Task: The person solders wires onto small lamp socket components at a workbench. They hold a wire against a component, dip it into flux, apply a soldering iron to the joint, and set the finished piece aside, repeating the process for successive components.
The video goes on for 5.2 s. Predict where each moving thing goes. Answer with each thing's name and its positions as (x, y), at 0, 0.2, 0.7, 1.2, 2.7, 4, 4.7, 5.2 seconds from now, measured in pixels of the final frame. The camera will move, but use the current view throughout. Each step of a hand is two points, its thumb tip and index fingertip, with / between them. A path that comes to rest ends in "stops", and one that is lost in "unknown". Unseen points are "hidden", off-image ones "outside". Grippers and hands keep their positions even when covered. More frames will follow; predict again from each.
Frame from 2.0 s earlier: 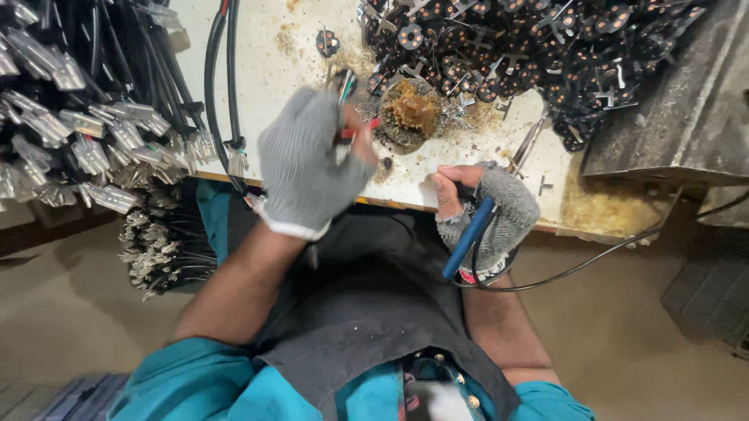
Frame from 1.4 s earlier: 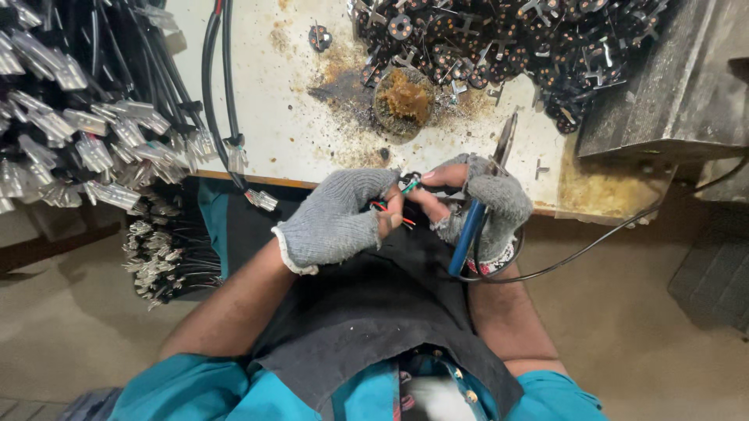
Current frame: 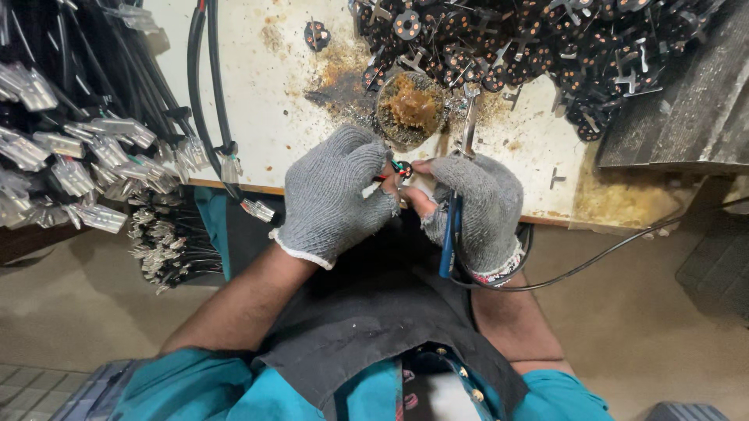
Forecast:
blue-handled soldering iron: (456, 199) (453, 200) (463, 214) (462, 249) (461, 250) (530, 100) (465, 207) (464, 186)
black cable with red and green wires: (382, 177) (382, 178) (386, 177) (396, 175) (397, 174) (391, 174) (387, 169) (386, 167)
left hand: (394, 185)/(383, 173) (393, 184)/(384, 171) (396, 180)/(385, 171) (397, 180)/(388, 168) (397, 181)/(388, 167) (396, 175)/(388, 165) (390, 171)/(383, 156) (392, 174)/(382, 157)
right hand: (404, 190)/(419, 167) (399, 191)/(420, 169) (408, 217)/(426, 181) (428, 229)/(431, 216) (433, 233)/(429, 220) (483, 59)/(541, 30) (430, 192)/(429, 185) (436, 164)/(440, 156)

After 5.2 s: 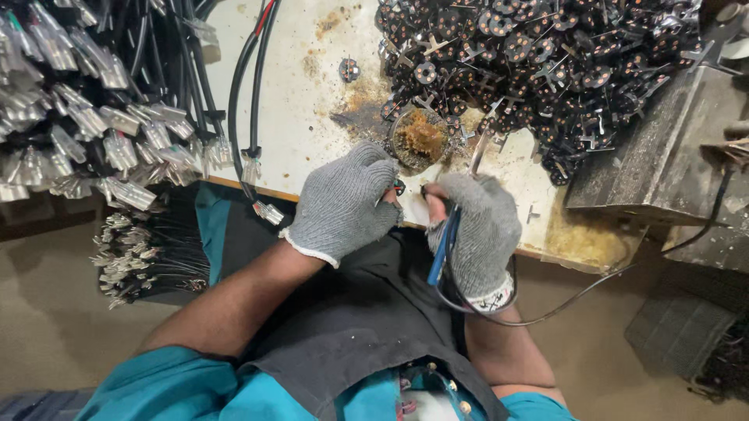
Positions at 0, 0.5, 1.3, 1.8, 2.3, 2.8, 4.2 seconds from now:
blue-handled soldering iron: (456, 213) (441, 220) (463, 220) (495, 222) (454, 217) (450, 218) (483, 272)
black cable with red and green wires: (390, 191) (397, 193) (392, 201) (358, 216) hidden hidden hidden
round black lamp socket disc: (398, 186) (403, 188) (413, 202) hidden hidden hidden hidden
black cable with red and green wires: (232, 111) (232, 111) (232, 111) (232, 111) (232, 111) (251, 93) (373, 253)
left hand: (394, 198)/(388, 181) (394, 199)/(391, 186) (394, 214)/(392, 196) (353, 229)/(349, 206) unknown
right hand: (433, 192)/(439, 184) (428, 206)/(419, 201) (402, 220)/(420, 189) (431, 216)/(451, 196) (440, 199)/(435, 182) (421, 202)/(420, 183) (420, 250)/(424, 244)

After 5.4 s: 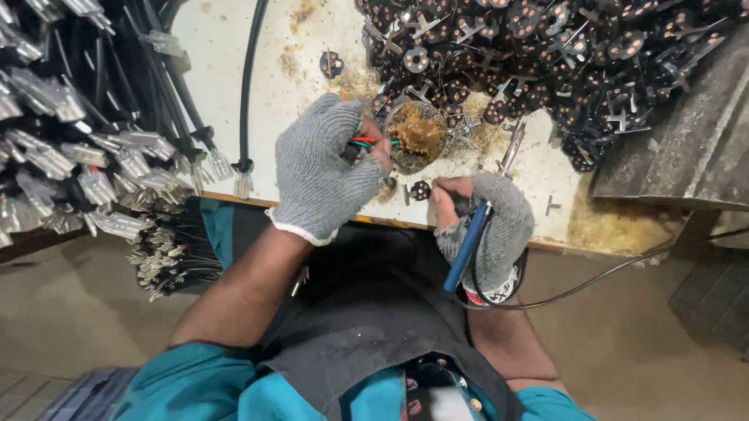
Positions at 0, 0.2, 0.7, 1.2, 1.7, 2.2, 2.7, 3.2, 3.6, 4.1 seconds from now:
blue-handled soldering iron: (482, 213) (474, 216) (450, 226) (468, 261) (461, 273) (450, 278) (462, 276) (454, 278) (465, 280) (487, 221)
black cable with red and green wires: (351, 145) (355, 145) (347, 198) (387, 213) (392, 216) stops
round black lamp socket disc: (420, 189) (420, 190) (408, 200) stops
left hand: (386, 147)/(371, 143) (390, 148)/(373, 144) (385, 192)/(370, 187) (395, 217)/(394, 207) (397, 219)/(391, 206) (399, 226)/(390, 209) (398, 224)/(392, 207) (399, 224)/(389, 207) (399, 222)/(392, 205) (398, 218)/(395, 201)
right hand: (438, 185)/(450, 184) (434, 194)/(438, 180) (401, 219)/(423, 194) (435, 254)/(453, 218) (433, 255)/(435, 240) (424, 257)/(431, 261) (435, 258)/(436, 246) (427, 265)/(426, 251) (438, 255)/(442, 245) (468, 215)/(490, 176)

